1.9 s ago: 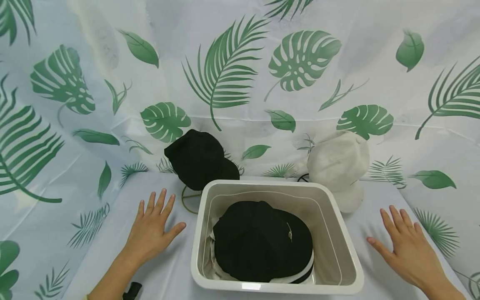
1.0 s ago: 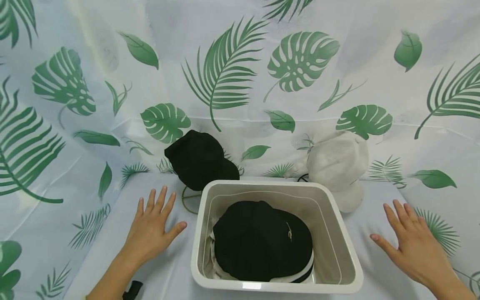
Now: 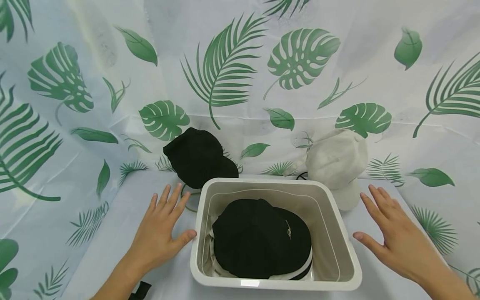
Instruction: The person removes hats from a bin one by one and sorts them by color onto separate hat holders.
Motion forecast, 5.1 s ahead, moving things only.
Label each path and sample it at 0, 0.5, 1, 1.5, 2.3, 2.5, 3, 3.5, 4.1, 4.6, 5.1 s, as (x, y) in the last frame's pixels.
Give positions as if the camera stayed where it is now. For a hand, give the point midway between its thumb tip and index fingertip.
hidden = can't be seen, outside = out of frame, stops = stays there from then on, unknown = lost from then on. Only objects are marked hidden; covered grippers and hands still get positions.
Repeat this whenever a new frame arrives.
left hand: (201, 209) (211, 221) stops
right hand: (363, 214) (348, 213) (329, 215) (309, 223) (285, 231) (280, 232) (274, 235) (273, 234) (276, 228) (284, 218) (290, 209)

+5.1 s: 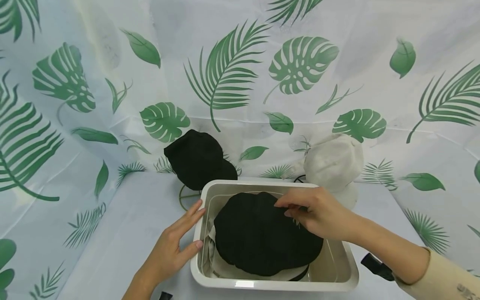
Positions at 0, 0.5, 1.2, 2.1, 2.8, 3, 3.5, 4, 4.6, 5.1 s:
black cap with small gold logo: (265, 232) (270, 223) (268, 206) (255, 158) (232, 136) (226, 132) (211, 134) (204, 142) (203, 150) (200, 154)
right hand: (290, 210) (297, 201) (303, 182) (301, 139) (274, 112) (267, 109) (246, 110) (234, 119) (231, 130) (225, 135)

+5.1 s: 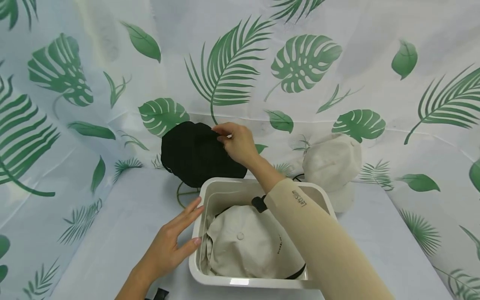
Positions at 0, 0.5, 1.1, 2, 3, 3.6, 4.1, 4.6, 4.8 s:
right hand: (225, 133) (227, 136) (232, 136) (261, 129) (287, 159) (287, 194) (282, 214) (273, 230) (272, 232)

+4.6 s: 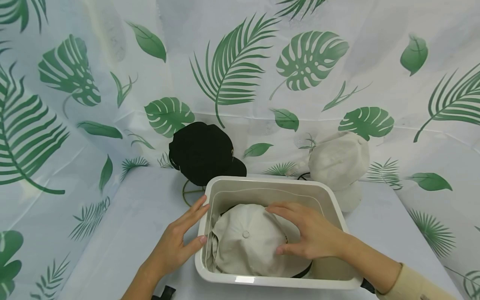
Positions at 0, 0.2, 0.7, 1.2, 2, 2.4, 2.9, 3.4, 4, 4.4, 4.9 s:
white cap with black lettering: (259, 241) (259, 241) (259, 241) (258, 242) (259, 241) (261, 240) (263, 239) (266, 237) (270, 233) (274, 231) (277, 227)
right hand: (279, 229) (278, 231) (275, 232) (277, 234) (280, 233) (283, 231) (286, 227) (289, 223) (296, 216) (299, 213) (303, 206)

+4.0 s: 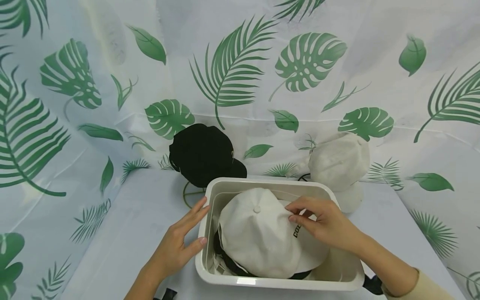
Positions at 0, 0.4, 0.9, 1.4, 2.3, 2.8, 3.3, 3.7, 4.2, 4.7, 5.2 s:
white cap with black lettering: (270, 234) (273, 232) (277, 228) (283, 225) (302, 203) (321, 180) (338, 159) (352, 149) (361, 139) (360, 140) (359, 146)
right hand: (295, 217) (299, 214) (303, 207) (311, 201) (338, 181) (364, 157) (387, 134) (401, 119) (408, 112) (408, 115) (401, 122)

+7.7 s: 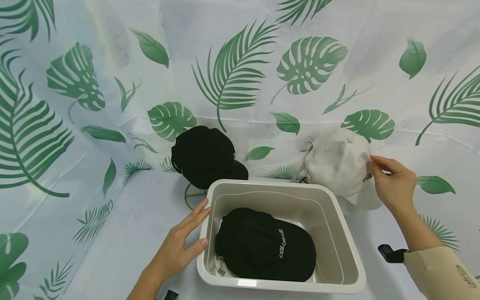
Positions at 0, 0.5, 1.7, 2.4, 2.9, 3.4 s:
right hand: (378, 160) (377, 165) (369, 158) (341, 171) (320, 187) (301, 200)

